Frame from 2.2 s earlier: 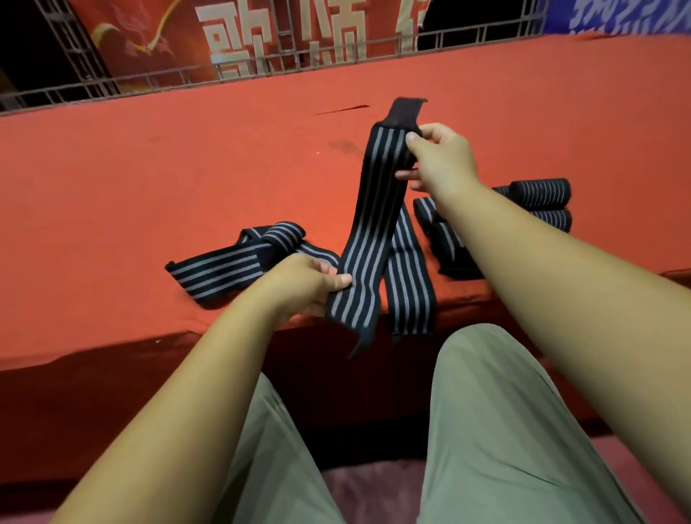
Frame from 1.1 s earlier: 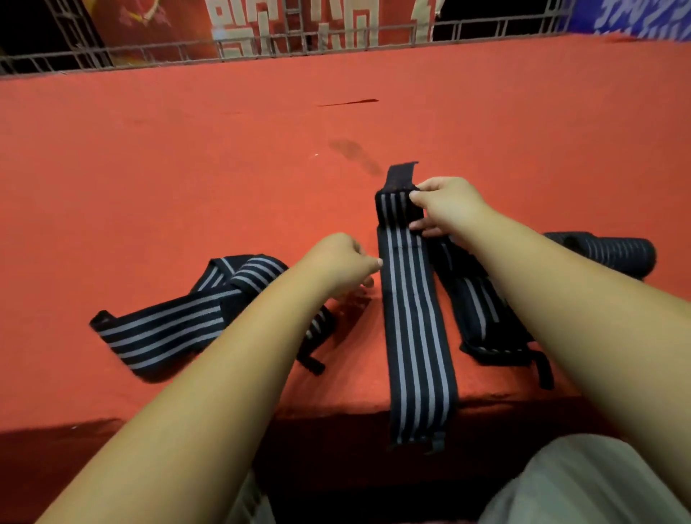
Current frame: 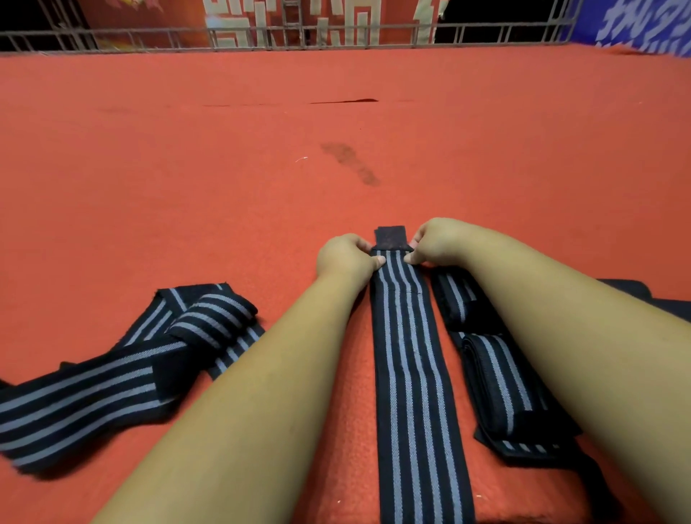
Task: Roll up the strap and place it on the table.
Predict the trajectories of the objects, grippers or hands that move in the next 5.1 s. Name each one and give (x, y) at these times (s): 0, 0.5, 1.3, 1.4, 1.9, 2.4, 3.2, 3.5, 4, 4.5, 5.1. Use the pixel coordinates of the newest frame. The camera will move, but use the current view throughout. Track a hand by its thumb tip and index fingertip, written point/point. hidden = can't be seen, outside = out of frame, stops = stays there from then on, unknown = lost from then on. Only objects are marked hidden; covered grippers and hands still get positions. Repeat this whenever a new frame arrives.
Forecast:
black strap with grey stripes: (412, 373) (412, 363) (417, 515) outside outside (342, 471) (345, 440) (346, 434) (340, 425) (345, 401) (357, 372)
right hand: (406, 260)/(417, 256) (410, 245)/(419, 240) (527, 74)/(433, 112) unknown

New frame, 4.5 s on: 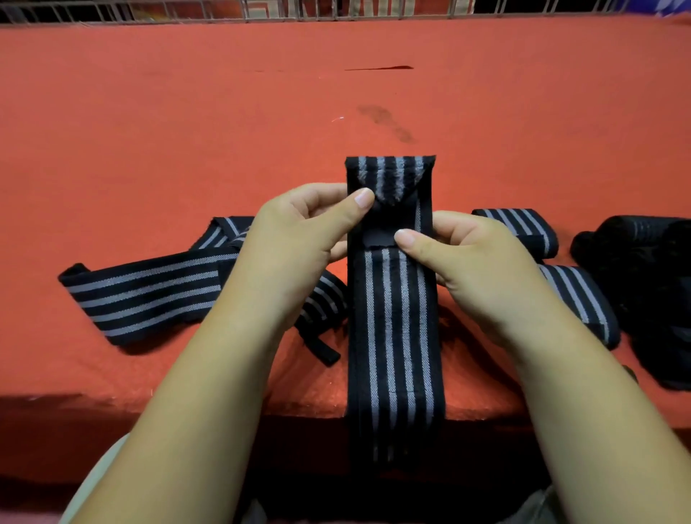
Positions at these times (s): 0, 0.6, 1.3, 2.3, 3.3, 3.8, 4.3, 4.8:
black strap with grey stripes: (393, 303) (404, 282) (405, 290) (410, 285) (399, 315) (404, 311) (402, 306) (403, 305)
left hand: (364, 202)/(364, 201) (382, 280)/(361, 270) (360, 313)/(354, 311) (392, 223)/(397, 217) (373, 230)/(375, 210) (381, 248)/(385, 216) (382, 247)/(400, 219) (381, 245)/(383, 223)
right hand: (403, 235)/(393, 234) (419, 202)/(419, 217) (431, 205)/(427, 216) (433, 217)/(428, 219) (419, 247)/(409, 232) (433, 221)/(427, 214) (423, 220)/(392, 207) (415, 229)/(437, 167)

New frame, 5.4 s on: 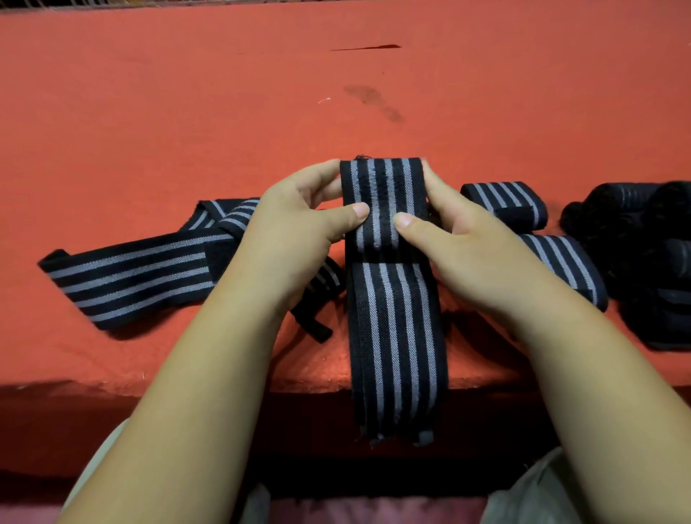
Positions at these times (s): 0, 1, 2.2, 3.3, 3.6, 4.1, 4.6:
black strap with grey stripes: (392, 276) (380, 256) (393, 252) (401, 250) (379, 229) (364, 227) (380, 225)
black strap with grey stripes: (353, 324) (347, 316) (353, 312) (366, 314) (355, 299) (341, 298) hidden
left hand: (358, 219)/(366, 176) (345, 202)/(359, 185) (357, 218)/(361, 182) (383, 222)/(392, 196) (354, 204)/(357, 180) (338, 211)/(355, 193) (354, 207)/(347, 173)
right hand: (395, 212)/(401, 156) (416, 206)/(385, 193) (411, 208)/(400, 181) (412, 204)/(397, 174) (412, 209)/(380, 203) (389, 248)/(372, 237) (409, 240)/(391, 214)

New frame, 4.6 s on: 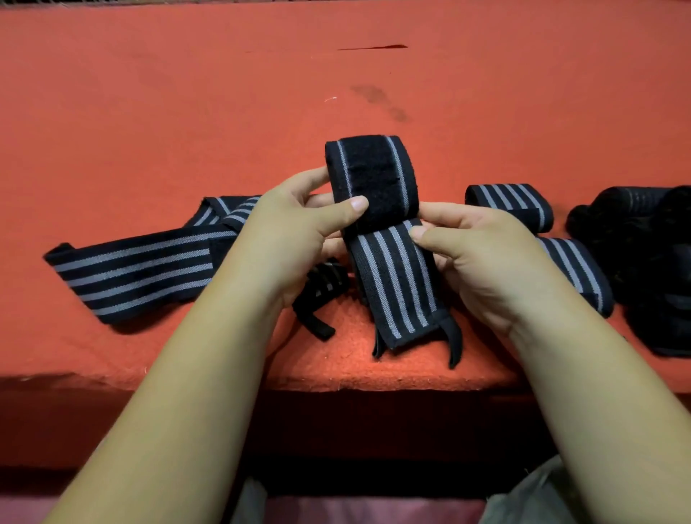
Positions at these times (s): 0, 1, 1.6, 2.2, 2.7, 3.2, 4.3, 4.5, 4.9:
black strap with grey stripes: (384, 225) (385, 203) (396, 206) (400, 190) (423, 192) (421, 211) (417, 203) stops
black strap with grey stripes: (158, 268) (158, 268) (158, 268) (158, 268) (158, 268) (158, 268) (158, 268) (138, 268) (183, 247)
black strap with grey stripes: (213, 211) (213, 211) (213, 211) (213, 211) (213, 211) (213, 211) (213, 211) (213, 211) (271, 252)
left hand: (359, 206)/(353, 172) (358, 211)/(354, 176) (362, 176)/(384, 188) (382, 213)/(398, 192) (399, 222)/(406, 193) (398, 227)/(402, 204) (285, 231)/(283, 192) (230, 255)/(219, 208) (211, 264)/(192, 219)
right hand: (413, 240)/(396, 214) (428, 191)/(403, 178) (426, 200)/(415, 180) (434, 204)/(419, 183) (458, 207)/(456, 182) (453, 247)/(449, 237) (418, 212)/(390, 212) (367, 223)/(343, 227) (291, 270)/(317, 248)

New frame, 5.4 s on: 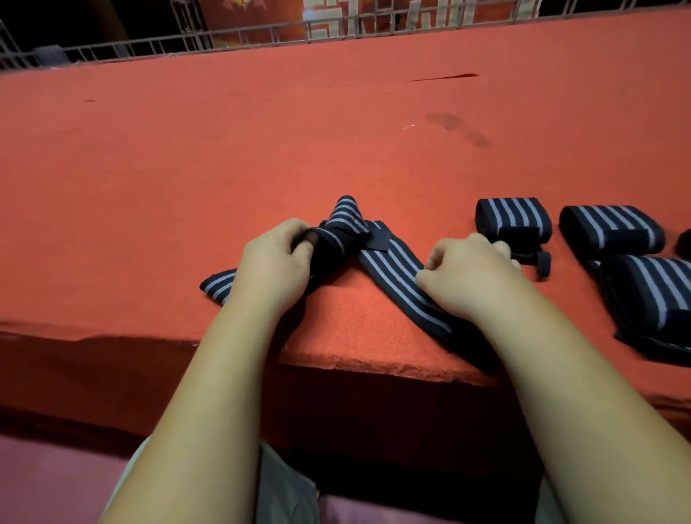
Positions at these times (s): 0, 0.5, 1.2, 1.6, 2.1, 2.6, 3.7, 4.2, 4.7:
black strap with grey stripes: (302, 263) (317, 267) (285, 287) (314, 249) (361, 267) (358, 236) (375, 292) (416, 329) (420, 348)
black strap with grey stripes: (399, 276) (403, 285) (427, 278) (415, 256) (403, 238) stops
left hand: (306, 236)/(315, 238) (323, 243)/(332, 236) (379, 226)/(379, 235) (290, 188)/(308, 199) (366, 202)/(374, 215) (373, 243)/(337, 242) (337, 218)/(328, 220) (376, 335)/(410, 281) (429, 343)/(401, 245)
right hand: (420, 271)/(426, 272) (401, 244)/(401, 228) (422, 245)/(417, 222) (453, 242)/(444, 243) (405, 215)/(403, 223) (435, 206)/(433, 225) (492, 199)/(486, 210) (480, 225)/(491, 211) (426, 307)/(434, 326)

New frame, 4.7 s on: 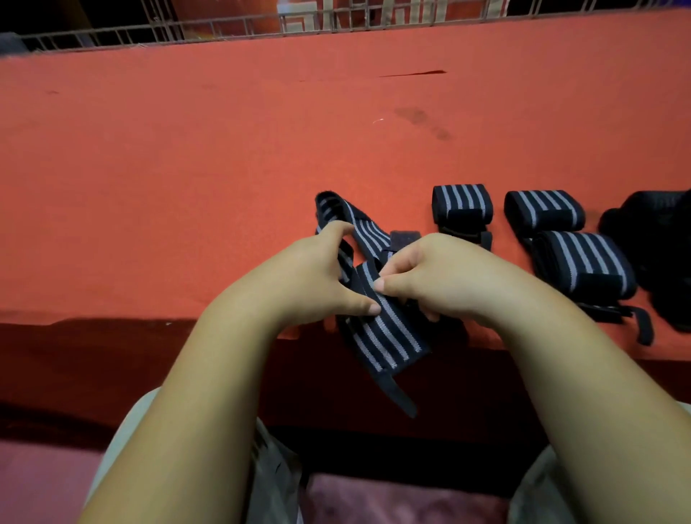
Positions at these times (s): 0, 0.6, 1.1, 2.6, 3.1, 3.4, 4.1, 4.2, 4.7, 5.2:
black strap with grey stripes: (378, 319) (376, 290) (401, 344) (421, 269) (423, 289) (425, 289) (430, 289) (426, 288) (420, 300) (420, 300)
black strap with grey stripes: (351, 219) (338, 212) (344, 223) (287, 237) (287, 237) (287, 237) (355, 225) (357, 224) (326, 225) (325, 222)
left hand: (379, 309)/(357, 225) (292, 235)/(282, 246) (333, 244)/(329, 247) (386, 165)/(396, 153) (369, 203)/(386, 201) (376, 293)/(398, 257) (329, 225)/(344, 215) (334, 225)/(349, 216) (269, 251)/(250, 253) (274, 260)/(272, 250)
right hand: (376, 277)/(384, 294) (393, 269)/(406, 277) (415, 259)/(430, 300) (422, 245)/(423, 248) (434, 252)/(439, 230) (422, 259)/(428, 225) (444, 263)/(423, 251) (433, 260)/(425, 240) (369, 251)/(374, 216) (331, 275)/(376, 257)

